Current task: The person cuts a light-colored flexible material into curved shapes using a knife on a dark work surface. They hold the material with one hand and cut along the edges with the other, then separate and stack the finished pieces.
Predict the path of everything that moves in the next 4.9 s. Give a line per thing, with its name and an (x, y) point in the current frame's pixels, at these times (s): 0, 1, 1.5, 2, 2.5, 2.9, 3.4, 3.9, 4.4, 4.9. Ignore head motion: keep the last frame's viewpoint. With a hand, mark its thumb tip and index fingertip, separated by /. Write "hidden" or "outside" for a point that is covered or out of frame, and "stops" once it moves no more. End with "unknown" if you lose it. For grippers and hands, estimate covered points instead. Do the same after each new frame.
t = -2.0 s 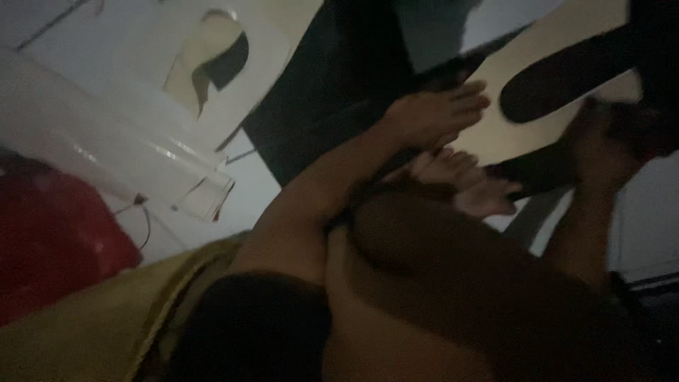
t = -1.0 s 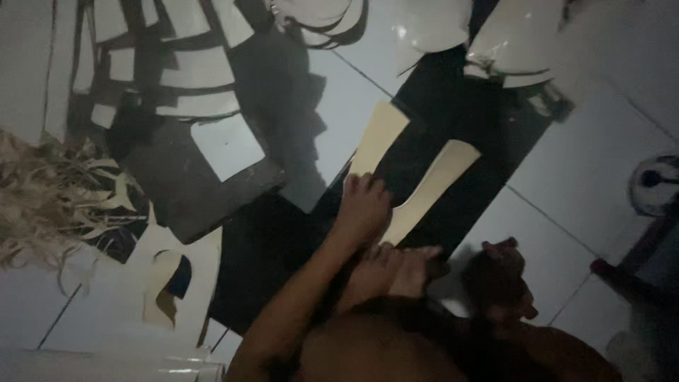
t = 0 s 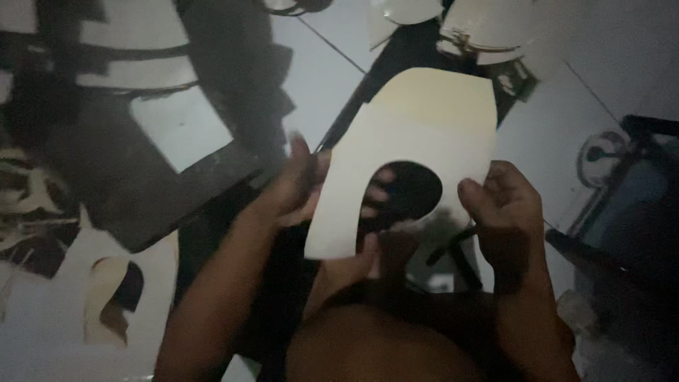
cream U-shaped shoe upper piece: (419, 138) (476, 48) (486, 38) (405, 65) stops
cream U-shaped shoe upper piece: hidden hidden hidden hidden hidden hidden hidden hidden (436, 200) (344, 151)
left hand: (316, 142)/(369, 156) (410, 122)/(382, 73) (417, 132)/(418, 103) (194, 150)/(192, 132) (333, 261)/(331, 246) (349, 270)/(345, 254) (355, 273)/(351, 254) (364, 274)/(354, 248) (398, 230)/(396, 225) (402, 134)/(405, 137)
right hand: (463, 186)/(465, 173) (501, 167)/(549, 127) (559, 115)/(588, 97) (491, 178)/(507, 166) (463, 243)/(475, 232) (466, 263)/(473, 248) (444, 261)/(446, 249) (416, 252)/(420, 235) (539, 236)/(526, 211) (462, 221)/(474, 209)

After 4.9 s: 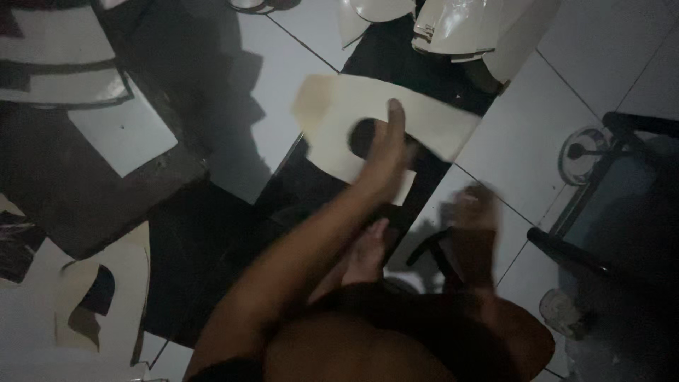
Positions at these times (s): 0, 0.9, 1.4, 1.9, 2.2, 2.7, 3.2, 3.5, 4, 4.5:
cream U-shaped shoe upper piece: (339, 127) (312, 137) (300, 137) (300, 135) (300, 135) (312, 135) (305, 139) (303, 140) stops
small dark hammer: (435, 250) (435, 250) (435, 250) (435, 250) (435, 250) (435, 250) (435, 250) (421, 242) (433, 210) (421, 191)
left hand: (397, 109)/(403, 114) (367, 180)/(367, 173) (375, 189)/(383, 174) (372, 192)/(382, 181) (373, 187)/(381, 180) (395, 174)/(395, 171) (388, 167)/(389, 161) (385, 179)/(390, 170) (381, 180)/(391, 168) (378, 181)/(383, 174)
right hand: (458, 199)/(471, 188) (407, 182)/(407, 172) (395, 185)/(391, 175) (395, 186)/(390, 180) (398, 189)/(391, 180) (404, 199)/(408, 179) (402, 199)/(398, 202) (408, 253)/(427, 244) (410, 219)/(412, 219) (407, 192)/(408, 190)

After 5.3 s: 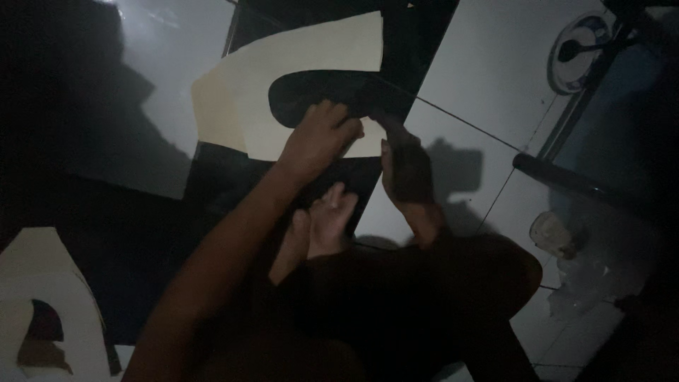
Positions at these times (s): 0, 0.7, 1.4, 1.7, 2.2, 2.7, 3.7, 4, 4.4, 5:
cream U-shaped shoe upper piece: (255, 102) (261, 102) (264, 102) (265, 100) (264, 98) (270, 93) (267, 88) (263, 97) (285, 110) (289, 108)
small dark hammer: (398, 138) (389, 141) (400, 133) (382, 137) (373, 142) (368, 143) (366, 137) (377, 137) (386, 134) (387, 131)
left hand: (354, 139)/(357, 130) (350, 137)/(347, 130) (343, 136)/(343, 131) (344, 137)/(341, 127) (343, 138)/(333, 124) (340, 137)/(334, 125) (323, 139)/(325, 132) (332, 137)/(325, 126) (353, 130)/(349, 118) (346, 135)/(351, 128)
right hand: (380, 140)/(372, 114) (377, 143)/(369, 115) (390, 138)/(386, 120) (373, 144)/(371, 121) (362, 145)/(354, 123) (366, 147)/(362, 122) (364, 148)/(355, 128) (373, 143)/(362, 120) (374, 136)/(368, 105) (382, 136)/(370, 109)

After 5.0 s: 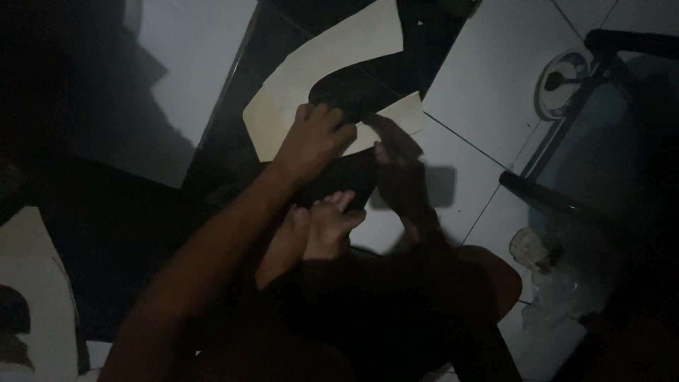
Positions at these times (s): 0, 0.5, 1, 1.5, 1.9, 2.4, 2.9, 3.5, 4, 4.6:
cream U-shaped shoe upper piece: (292, 111) (292, 112) (297, 108) (297, 111) (303, 117) (309, 145) (315, 148) (321, 142) stops
small dark hammer: (393, 138) (382, 146) (381, 142) (371, 142) (371, 146) (390, 141) (387, 134) (375, 138) (381, 139) (380, 135)
left hand: (345, 142)/(350, 136) (347, 139)/(343, 125) (338, 145)/(343, 136) (335, 141)/(335, 130) (337, 138)/(340, 135) (354, 136)/(345, 129) (342, 139)/(344, 135) (341, 138)/(340, 126) (335, 139)/(340, 133) (332, 139)/(333, 134)
right hand: (381, 144)/(372, 118) (369, 150)/(357, 123) (374, 149)/(373, 128) (365, 159)/(364, 138) (361, 154)/(361, 130) (371, 148)/(362, 121) (375, 143)/(372, 121) (366, 154)/(360, 133) (370, 155)/(369, 140) (365, 149)/(360, 127)

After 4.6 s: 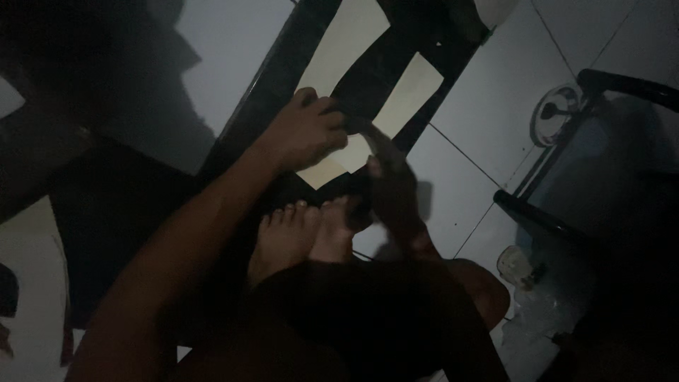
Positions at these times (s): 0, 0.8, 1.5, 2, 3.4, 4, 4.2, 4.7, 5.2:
cream U-shaped shoe upper piece: (329, 151) (342, 154) (347, 148) (349, 149) (346, 151) (367, 141) (372, 138) stops
small dark hammer: (384, 149) (382, 148) (392, 144) (389, 146) (389, 153) (399, 118) (396, 135) (393, 139) (373, 150)
left hand: (338, 147)/(339, 143) (354, 145)/(350, 134) (346, 145)/(347, 141) (338, 146)/(340, 142) (326, 147)/(330, 127) (341, 149)/(339, 137) (339, 145)/(339, 136) (336, 142)/(338, 135) (329, 144)/(330, 135)
right hand: (370, 160)/(365, 139) (377, 151)/(370, 127) (376, 154)/(374, 132) (376, 155)/(371, 133) (376, 160)/(384, 138) (412, 113)/(415, 97) (384, 146)/(395, 130) (370, 151)/(370, 129) (364, 157)/(363, 140)

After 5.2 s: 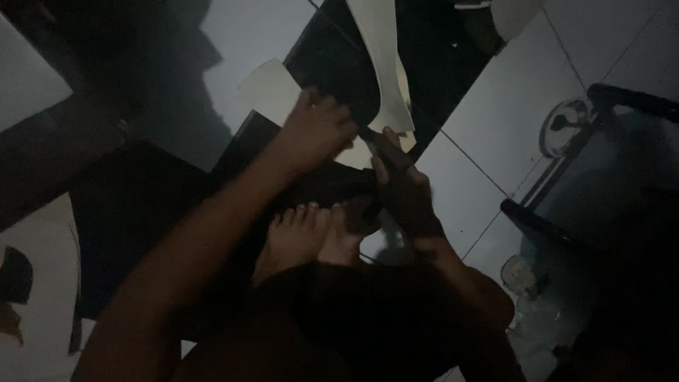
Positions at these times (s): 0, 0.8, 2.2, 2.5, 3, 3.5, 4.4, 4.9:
cream U-shaped shoe upper piece: (384, 136) (383, 133) (382, 130) (406, 112) (416, 114) (411, 114) (415, 104) (413, 107)
small dark hammer: (388, 153) (381, 153) (376, 152) (414, 157) (396, 153) (394, 154) (407, 143) (381, 152)
left hand: (344, 143)/(345, 134) (333, 144)/(339, 130) (326, 142)/(329, 127) (357, 146)/(356, 136) (360, 146)/(359, 134) (360, 150)/(354, 136) (349, 147)/(350, 138) (349, 150)/(343, 132)
right hand: (378, 158)/(379, 141) (369, 163)/(371, 144) (365, 166)/(369, 142) (395, 156)/(395, 136) (383, 162)/(383, 145) (384, 162)/(383, 143) (384, 157)/(388, 143) (370, 158)/(373, 138)

